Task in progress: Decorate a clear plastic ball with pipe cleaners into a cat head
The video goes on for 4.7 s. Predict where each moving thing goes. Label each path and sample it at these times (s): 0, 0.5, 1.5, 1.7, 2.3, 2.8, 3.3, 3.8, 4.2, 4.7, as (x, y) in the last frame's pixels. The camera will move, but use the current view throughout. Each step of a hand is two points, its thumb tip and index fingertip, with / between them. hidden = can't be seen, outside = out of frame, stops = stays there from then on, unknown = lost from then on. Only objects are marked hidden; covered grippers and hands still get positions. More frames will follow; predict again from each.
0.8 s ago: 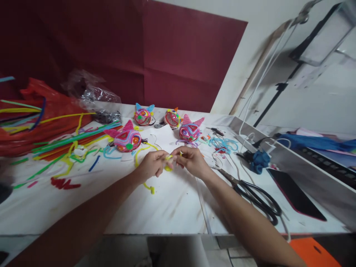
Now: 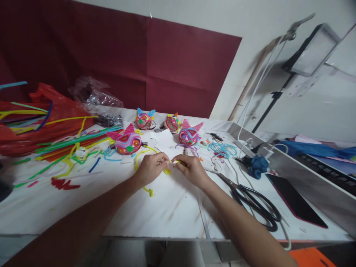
right hand: (175, 164)/(171, 165) (170, 168)/(175, 168) (171, 165)/(174, 168) (172, 166)/(173, 167) (171, 161)/(174, 161) (170, 163)/(172, 165) (172, 163)/(174, 164) (174, 163)/(172, 172) (174, 167)/(169, 170) (168, 169)/(169, 175)

